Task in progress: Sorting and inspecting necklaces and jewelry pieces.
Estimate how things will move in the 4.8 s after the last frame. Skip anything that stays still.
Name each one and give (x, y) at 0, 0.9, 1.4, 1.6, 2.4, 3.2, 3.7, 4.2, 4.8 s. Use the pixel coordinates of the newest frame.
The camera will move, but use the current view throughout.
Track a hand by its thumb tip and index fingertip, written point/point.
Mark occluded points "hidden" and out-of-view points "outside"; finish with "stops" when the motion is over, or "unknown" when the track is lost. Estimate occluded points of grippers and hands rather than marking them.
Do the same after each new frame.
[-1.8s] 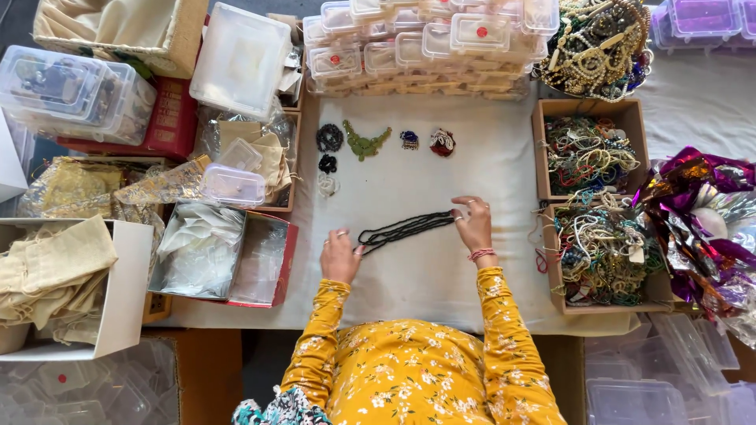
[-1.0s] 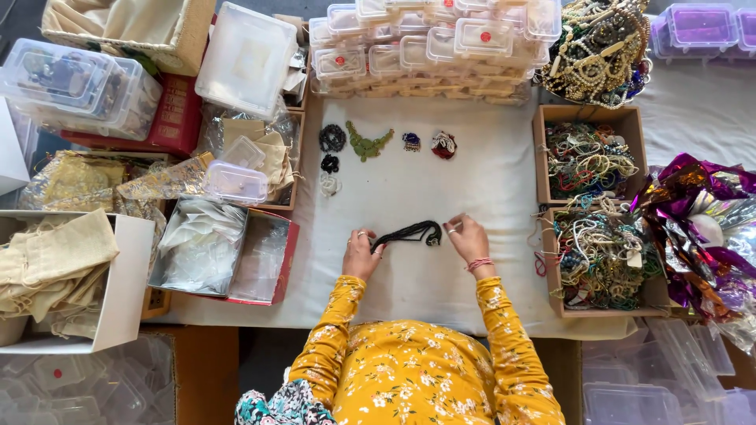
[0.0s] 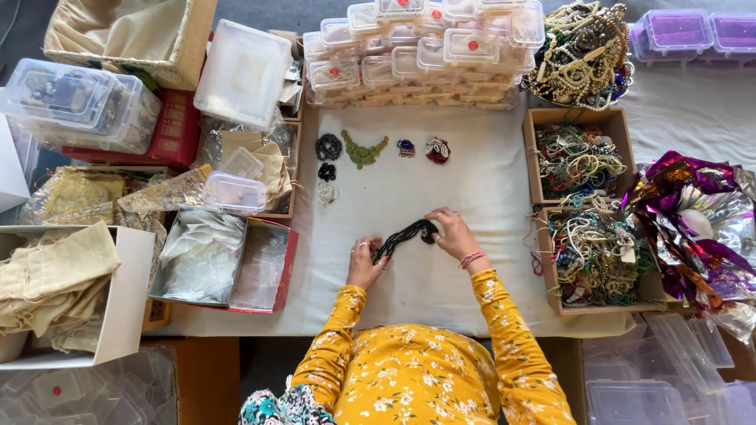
black multi-strand bead necklace: (406, 235) (403, 238) (402, 237) (403, 240) (401, 240) (399, 236) (376, 216) (349, 187) (366, 185)
left hand: (386, 258)/(378, 240) (395, 251)/(382, 240) (396, 249)/(384, 240) (396, 251)/(385, 242) (399, 252)/(388, 241) (392, 254)/(391, 241) (369, 262)/(345, 241) (369, 264)/(347, 242) (374, 256)/(356, 236)
right hand: (434, 232)/(429, 216) (421, 248)/(409, 224) (407, 245)/(416, 226) (416, 249)/(410, 227) (409, 251)/(405, 225) (397, 262)/(389, 232) (378, 238)/(369, 216) (344, 212)/(341, 185) (464, 190)/(484, 166)

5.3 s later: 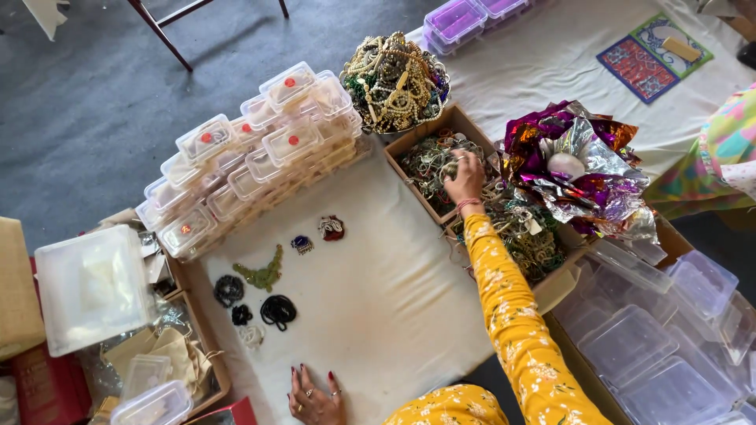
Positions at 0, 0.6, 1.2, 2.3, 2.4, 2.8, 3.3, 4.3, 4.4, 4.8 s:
red bead necklace: hidden hidden hidden hidden hidden (467, 173) (482, 154) (354, 345) (352, 343) (346, 354)
left hand: (329, 371)/(301, 367) (329, 374)/(303, 368) (329, 376)/(301, 370) (330, 376)/(302, 369) (330, 377)/(301, 369) (332, 375)/(304, 368) (330, 374)/(302, 367) (334, 348)/(339, 341) (332, 348)/(335, 344) (346, 357)/(347, 356)
right hand: (447, 176)/(456, 149) (463, 181)/(460, 171) (433, 203)/(422, 191) (496, 150)/(495, 148) (490, 159)/(487, 157) (471, 166)/(474, 166) (496, 141)/(490, 141) (368, 331)/(363, 322) (368, 332)/(363, 323) (352, 362)/(340, 353)

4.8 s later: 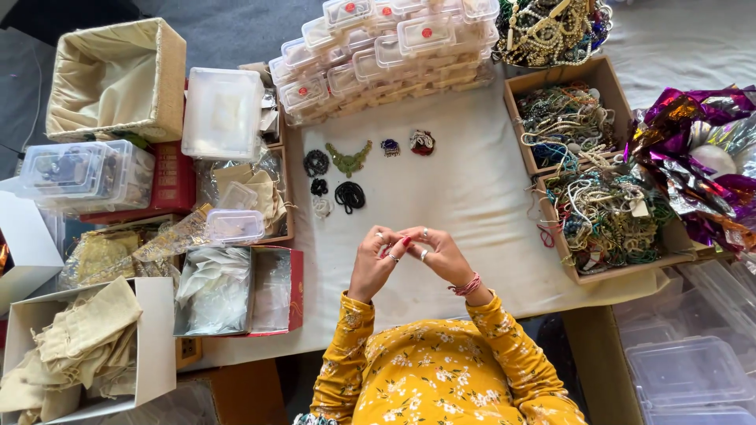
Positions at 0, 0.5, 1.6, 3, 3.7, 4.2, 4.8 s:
left hand: (405, 242)/(405, 243) (386, 248)/(388, 246) (361, 237)/(359, 226) (358, 243)/(359, 233) (384, 251)/(379, 247) (376, 247)/(370, 248) (384, 252)/(378, 249)
right hand: (407, 249)/(400, 238) (421, 245)/(418, 237) (447, 221)/(448, 213) (438, 223)/(436, 215) (447, 230)/(443, 218) (452, 231)/(455, 224) (431, 240)/(430, 235)

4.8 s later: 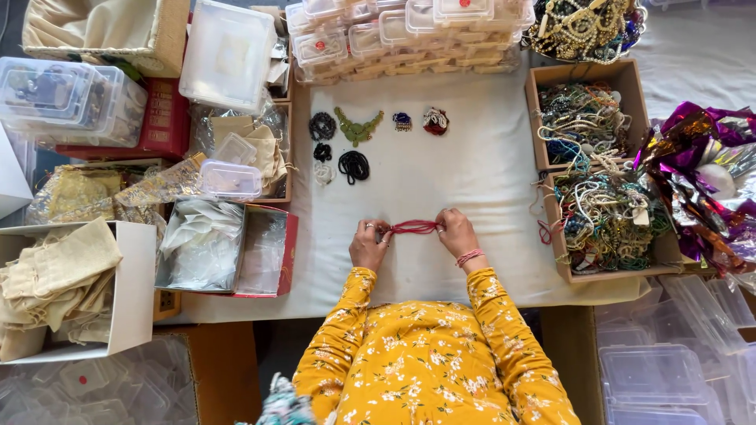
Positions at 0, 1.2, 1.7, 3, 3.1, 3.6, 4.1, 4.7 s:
red bead necklace: (415, 227) (407, 234) (408, 239) (417, 219) (414, 209) (400, 159) stops
left hand: (391, 232)/(384, 227) (400, 244)/(392, 232) (402, 244)/(391, 235) (414, 226)/(416, 222) (409, 217)/(411, 212) (391, 168)/(395, 162) (436, 233)/(432, 215) (436, 233)/(430, 217)
right hand: (439, 225)/(439, 220) (425, 238)/(414, 225) (418, 239)/(420, 225) (456, 226)/(454, 223) (457, 227)/(455, 225) (461, 226)/(458, 224) (510, 189)/(512, 187) (591, 146)/(595, 133)

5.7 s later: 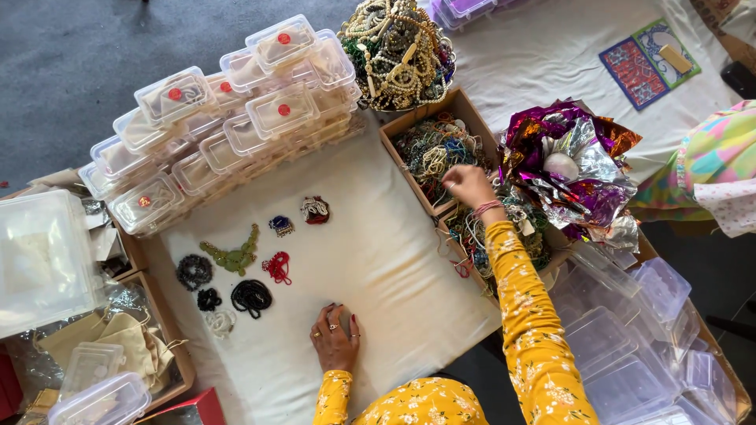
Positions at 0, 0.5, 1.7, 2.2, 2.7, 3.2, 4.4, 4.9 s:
thin dark and silver bead necklace: hidden hidden hidden hidden (458, 171) (503, 150) (378, 319) (337, 286)
left hand: (352, 317)/(340, 306) (353, 318)/(339, 307) (350, 317)/(338, 306) (351, 316)/(340, 304) (350, 315)/(338, 304) (350, 313)/(338, 302) (394, 335)/(384, 308) (275, 346)/(287, 344)
right hand: (447, 178)/(445, 176) (448, 188)/(457, 166) (488, 153)/(485, 145) (488, 153)/(493, 146) (462, 164)/(462, 162) (515, 123)/(509, 119) (389, 311)/(370, 293) (394, 237)/(388, 230)

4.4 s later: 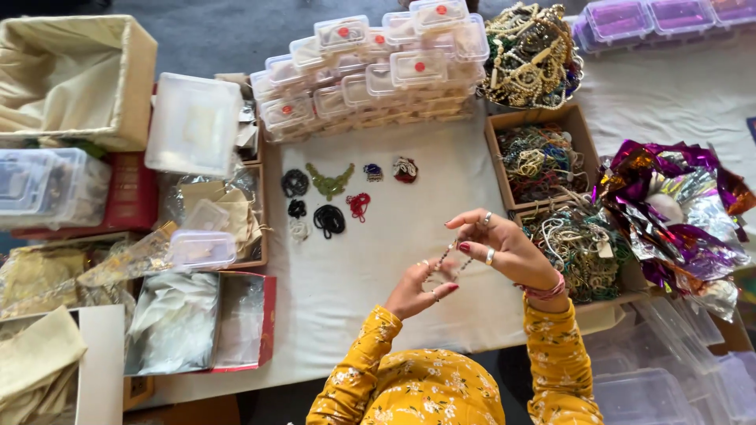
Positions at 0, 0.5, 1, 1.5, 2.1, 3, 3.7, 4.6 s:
thin dark and silver bead necklace: (446, 261) (410, 239) (386, 250) (385, 251) (383, 252) (379, 255) (378, 257) (373, 257)
left hand: (452, 288)/(450, 262) (340, 271)/(348, 275) (322, 272)/(323, 279) (317, 272)/(320, 278) (323, 274)/(308, 270) (339, 275)/(330, 273) (341, 276)/(333, 273) (349, 280)/(339, 271)
right hand: (465, 246)/(452, 226) (477, 211)/(474, 204) (450, 225)/(447, 221) (450, 226)/(449, 223) (444, 230)/(441, 222) (422, 251)/(415, 237) (412, 255)/(408, 240) (401, 252)/(398, 235)

